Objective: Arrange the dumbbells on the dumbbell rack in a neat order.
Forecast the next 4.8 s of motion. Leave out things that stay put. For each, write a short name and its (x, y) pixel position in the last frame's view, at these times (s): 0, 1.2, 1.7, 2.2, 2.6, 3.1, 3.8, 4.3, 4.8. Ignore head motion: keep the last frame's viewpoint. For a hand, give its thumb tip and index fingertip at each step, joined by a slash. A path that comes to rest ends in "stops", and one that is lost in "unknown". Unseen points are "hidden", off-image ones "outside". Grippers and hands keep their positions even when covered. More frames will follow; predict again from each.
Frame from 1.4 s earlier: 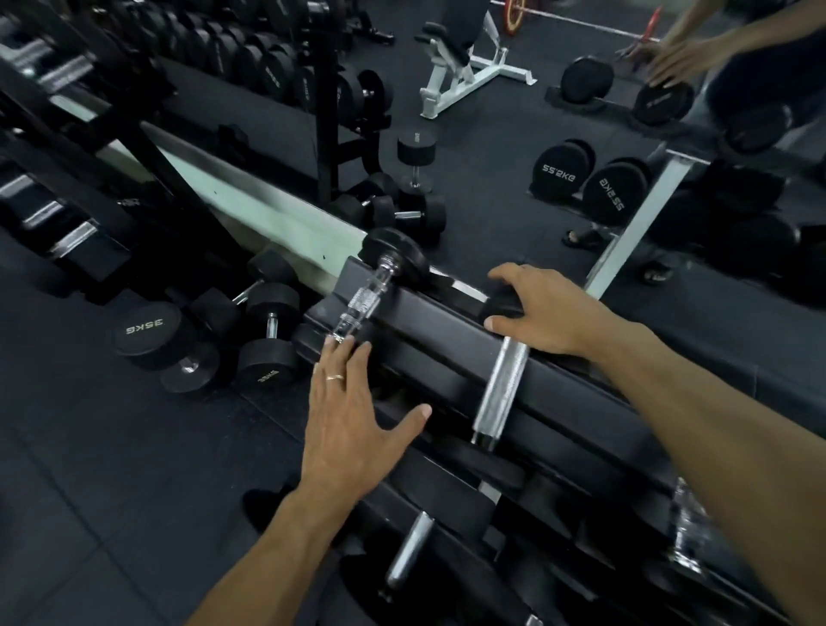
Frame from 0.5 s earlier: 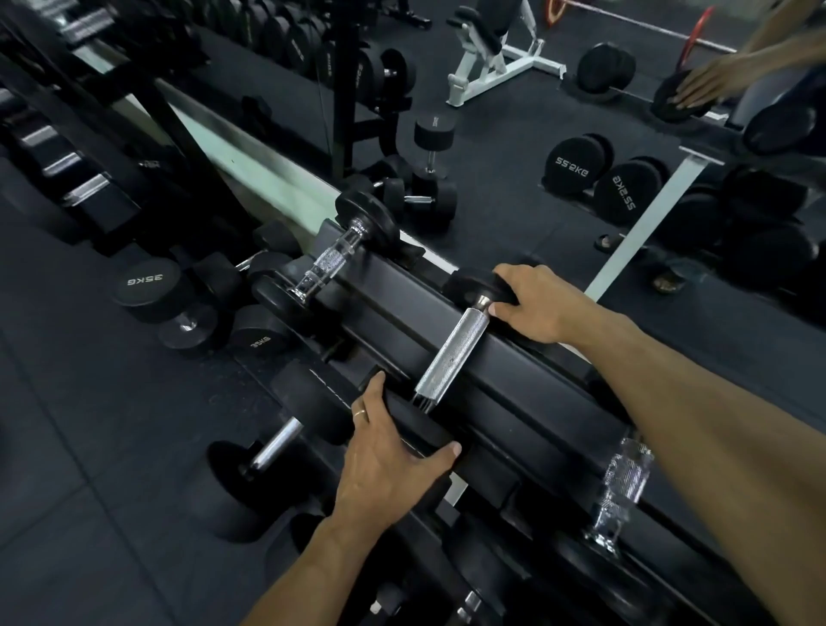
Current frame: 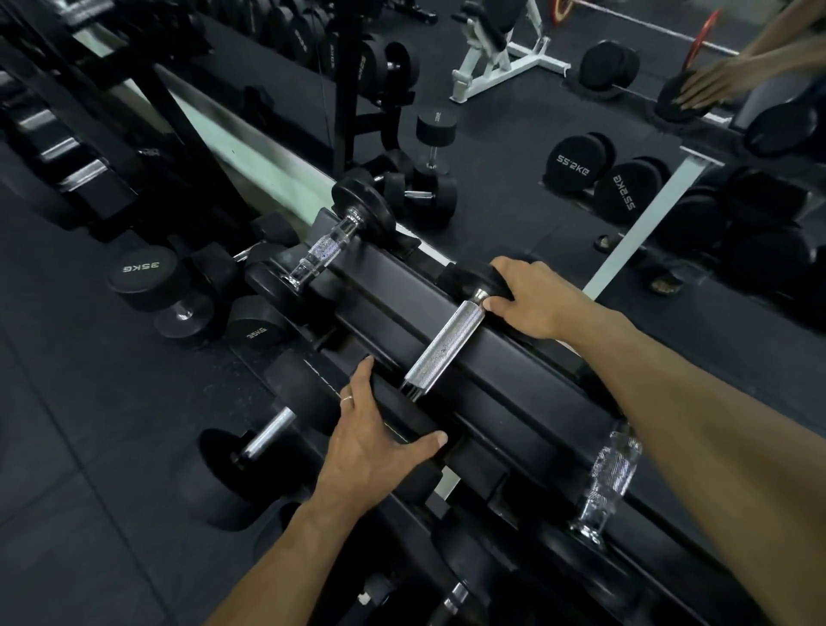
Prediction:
small black dumbbell with contoured chrome handle: (608, 483) (619, 476) stops
left hand: (446, 436)/(373, 351) (669, 618)/(536, 502) (652, 621)/(549, 498) (654, 622)/(548, 500) outside/(562, 537) outside outside outside outside
right hand: (486, 299)/(488, 286) (659, 422)/(653, 355) (674, 431)/(663, 391) (662, 424)/(651, 383) (710, 466)/(727, 387) outside outside outside outside

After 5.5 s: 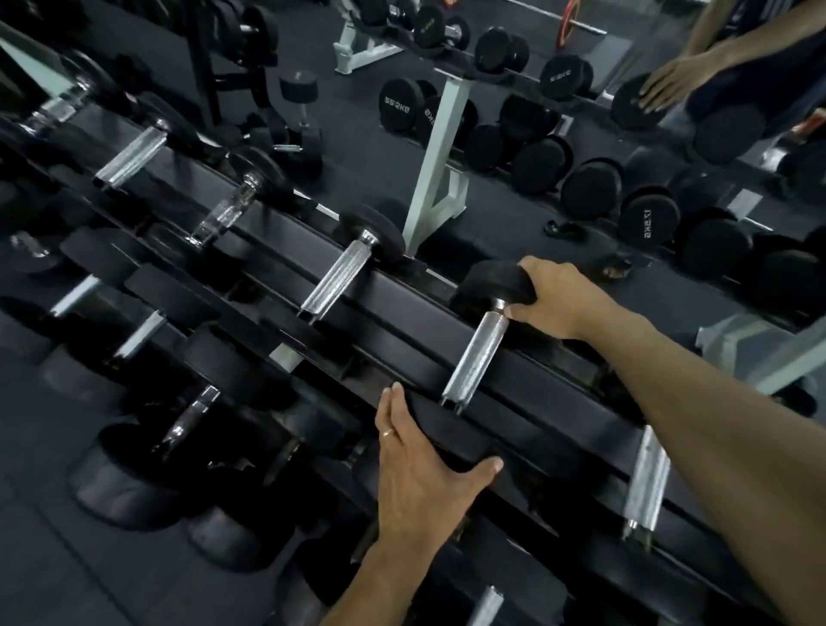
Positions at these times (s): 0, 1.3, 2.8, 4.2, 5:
left hand: (503, 460)/(399, 377) (505, 468)/(416, 379) outside/(612, 514) outside outside
right hand: (504, 314)/(515, 286) (520, 333)/(533, 287) (696, 423)/(710, 400) outside outside

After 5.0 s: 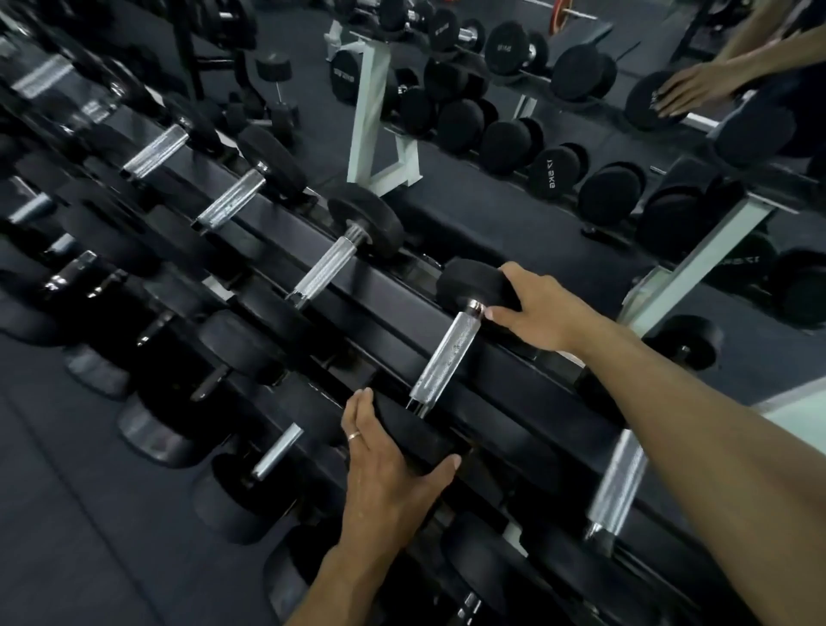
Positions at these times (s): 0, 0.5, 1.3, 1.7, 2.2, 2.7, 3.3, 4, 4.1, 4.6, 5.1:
black dumbbell with straight chrome handle: (617, 483) (617, 483) (617, 483) (624, 478) (624, 481) (627, 480) (635, 488) stops
left hand: (460, 458)/(371, 379) (454, 464)/(377, 377) (477, 474)/(390, 396) (609, 617)/(506, 495) outside/(552, 517) outside/(559, 513) outside/(565, 527) outside outside outside outside
right hand: (485, 310)/(493, 290) (492, 315)/(500, 294) (517, 332)/(537, 274) (640, 390)/(655, 346) (667, 429)/(668, 393) (676, 434)/(682, 401) (695, 448)/(705, 372) outside outside outside outside

